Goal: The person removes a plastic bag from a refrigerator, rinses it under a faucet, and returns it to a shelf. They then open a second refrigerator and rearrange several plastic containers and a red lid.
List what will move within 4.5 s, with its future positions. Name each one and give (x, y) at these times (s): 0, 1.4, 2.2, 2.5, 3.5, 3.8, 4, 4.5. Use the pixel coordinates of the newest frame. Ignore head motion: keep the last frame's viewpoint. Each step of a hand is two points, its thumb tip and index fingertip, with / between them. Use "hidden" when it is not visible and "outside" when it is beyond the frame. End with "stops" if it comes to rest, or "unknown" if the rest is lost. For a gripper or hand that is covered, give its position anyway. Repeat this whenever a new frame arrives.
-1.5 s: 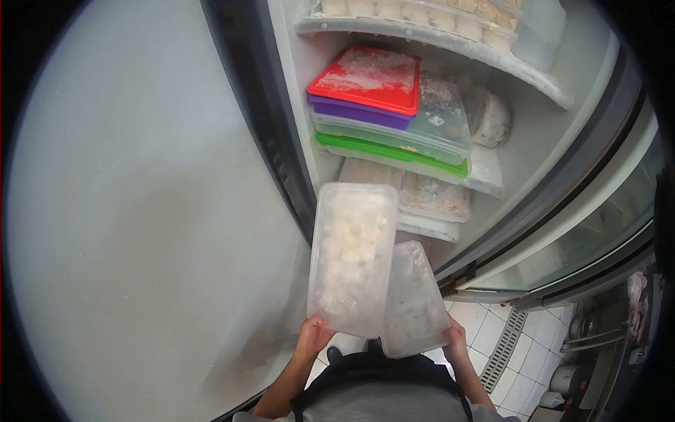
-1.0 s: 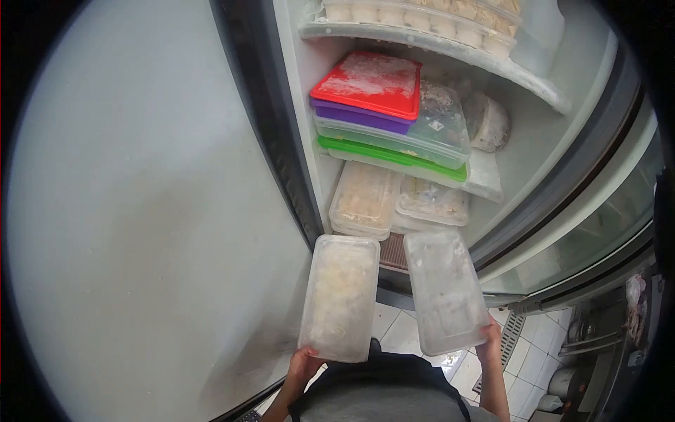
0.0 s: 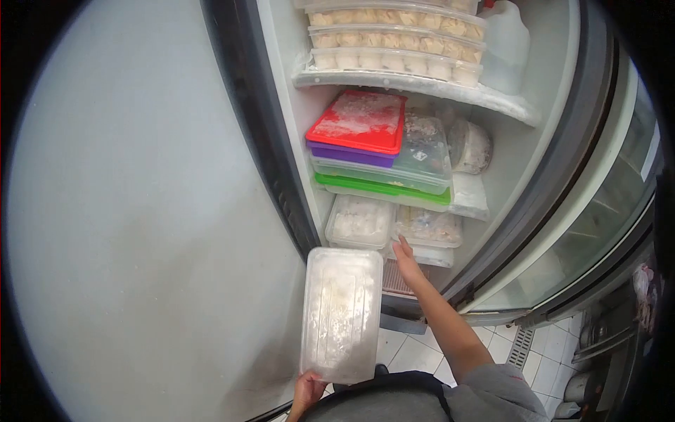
translucent lidded container of pale food: (342, 312) (362, 216) stops
purple container with frosty red lid: (359, 124) (359, 124) (374, 129) (374, 129) (380, 131) (382, 129) (380, 131) (382, 137)
left hand: (318, 375)/(322, 358) (380, 173)/(365, 143) (345, 164)/(356, 143) (343, 149)/(355, 137) (355, 160)/(359, 148) (353, 147)/(348, 135) (343, 144)/(331, 137) (354, 152)/(358, 159)
right hand: (395, 243)/(400, 236) (383, 272)/(375, 261) (418, 172)/(424, 149) (417, 166)/(421, 151) (426, 169)/(431, 150) (425, 151)/(431, 151) (425, 150)/(428, 150) (431, 154)/(431, 145)

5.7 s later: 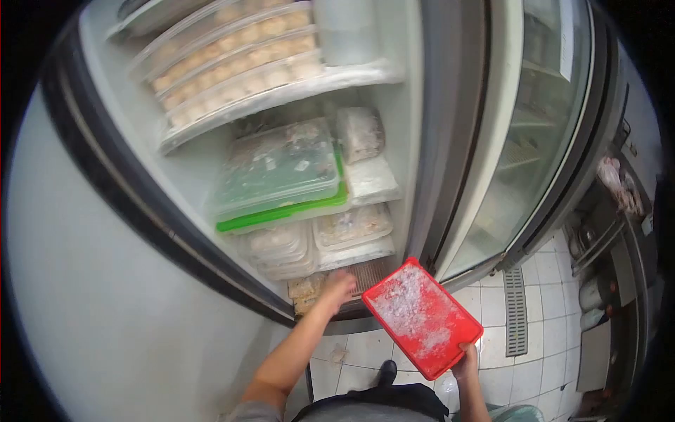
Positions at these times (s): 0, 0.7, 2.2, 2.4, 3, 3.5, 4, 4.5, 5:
purple container with frosty red lid: (422, 318) (408, 312) (376, 267) (351, 269) stops
large clear plastic container: (280, 179) (280, 179) (280, 179) (280, 179) (256, 160) (261, 148) (267, 142) (261, 169) (255, 169)
large clear frosty lid: (278, 166) (278, 166) (278, 166) (278, 166) (253, 145) (257, 139) (263, 133) (254, 155) (245, 153)
green plastic lid: (285, 212) (285, 212) (285, 212) (285, 212) (285, 212) (285, 174) (278, 159) (286, 202) (275, 205)
left hand: (353, 276)/(348, 274) (352, 227)/(359, 222) (362, 276)/(365, 279) (322, 236)/(320, 221) (263, 168)/(256, 157) (259, 151)/(251, 141) (256, 146)/(248, 137) (268, 190)/(260, 181) (261, 184)/(250, 174)
right hand: (463, 345)/(455, 329) (445, 338)/(442, 323) (361, 297)/(355, 287) (356, 293)/(347, 288) (338, 143)/(340, 131) (337, 172)/(333, 162) (332, 147)/(331, 141) (345, 191)/(346, 184) (325, 139)/(321, 151)

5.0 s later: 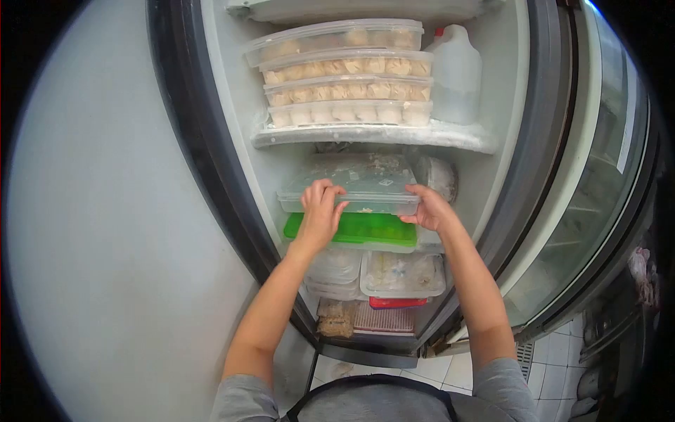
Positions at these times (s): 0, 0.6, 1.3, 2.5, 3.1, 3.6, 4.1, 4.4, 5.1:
large clear plastic container: (353, 193) (358, 169) (350, 199) (348, 202) (348, 202) (345, 193) (343, 163) (339, 165) (335, 206)
large clear frosty lid: (353, 177) (362, 160) (354, 185) (367, 155) (353, 181) (353, 175) (351, 148) (351, 143) (347, 184)
green plastic lid: (353, 228) (350, 199) (339, 227) (339, 227) (339, 227) (339, 227) (350, 213) (333, 212) (332, 238)
left hand: (345, 205)/(339, 193) (346, 224)/(343, 216) (345, 257)/(347, 249) (325, 189)/(318, 159) (319, 215)/(316, 210) (308, 206)/(303, 200) (329, 231)/(340, 212) (330, 224)/(338, 216) (330, 240)/(332, 233)
right hand: (409, 182)/(401, 191) (425, 163)/(414, 168) (416, 190)/(408, 191) (413, 175)/(421, 169) (401, 209)/(409, 195) (398, 211)/(393, 180) (395, 175)/(403, 151) (391, 175)/(400, 153) (385, 228)/(394, 202)

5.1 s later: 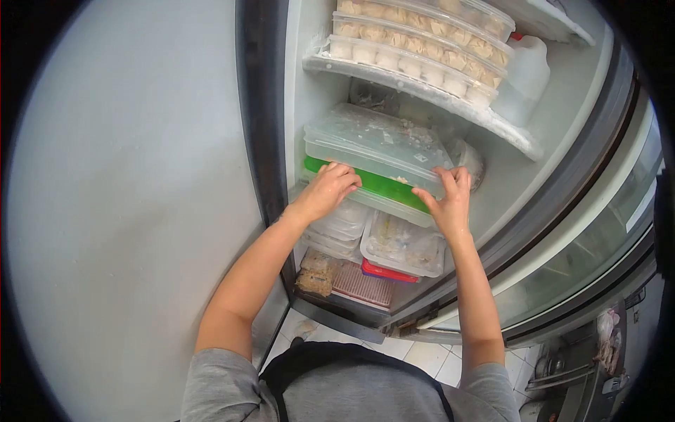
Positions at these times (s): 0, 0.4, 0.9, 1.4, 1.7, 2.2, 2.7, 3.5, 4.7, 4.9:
large clear plastic container: (377, 154) (379, 142) (390, 125) (399, 134) (421, 152) (469, 226) (548, 215) (612, 251) (572, 279) (565, 279)
large clear frosty lid: (379, 139) (380, 129) (392, 112) (401, 120) (423, 133) (466, 187) (558, 153) (627, 186) (595, 222) (588, 212)
green plastic lid: (374, 185) (372, 179) (382, 165) (385, 159) (370, 175) (355, 157) outside (304, 316) (381, 171) (378, 167)
left hand: (353, 189)/(358, 182) (313, 175)/(316, 165) (313, 147)/(310, 146) (356, 145)/(353, 137) (326, 174)/(327, 156) (323, 175)/(318, 148) (236, 323)/(199, 263) (368, 297)/(459, 257) (423, 232)/(437, 214) (422, 227)/(436, 208)
right hand: (417, 193)/(436, 170) (423, 177)/(443, 156) (433, 162)/(457, 146) (446, 170)/(464, 163) (480, 196)/(506, 195) (533, 280)/(565, 286) (579, 303)/(607, 304) unknown

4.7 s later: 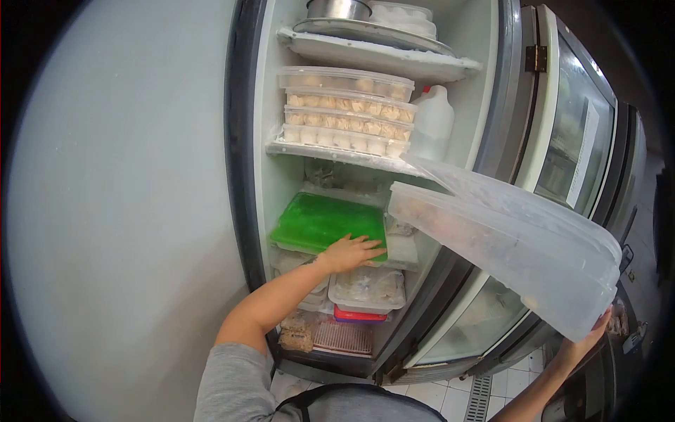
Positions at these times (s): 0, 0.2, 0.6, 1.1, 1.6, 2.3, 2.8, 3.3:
large clear plastic container: (506, 258) (491, 257) (414, 299) (343, 244) (333, 207) (339, 209) stops
large clear frosty lid: (517, 209) (501, 203) (414, 226) (343, 221) (335, 195) (341, 189) (339, 201) (339, 199)
green plastic lid: (331, 225) (329, 222) (278, 234) (302, 232) (334, 229) stops
clear tray of yellow food rolls: (308, 250) (308, 250) (308, 250) (308, 250) (308, 250) (308, 250) (308, 250) (333, 237)
left hand: (373, 266)/(382, 250) (371, 262)/(381, 246) (373, 257)/(380, 241) (345, 269)/(342, 256) (287, 231)/(273, 212) (296, 184)/(292, 177) (291, 211)/(283, 202) (290, 222)/(273, 220)
right hand: (581, 312)/(607, 298) (573, 308)/(597, 289) (540, 273)/(551, 283) (413, 266)/(447, 256) (369, 243)/(380, 229) (372, 220)/(378, 202) (375, 227)/(373, 218) (380, 226)/(387, 227)

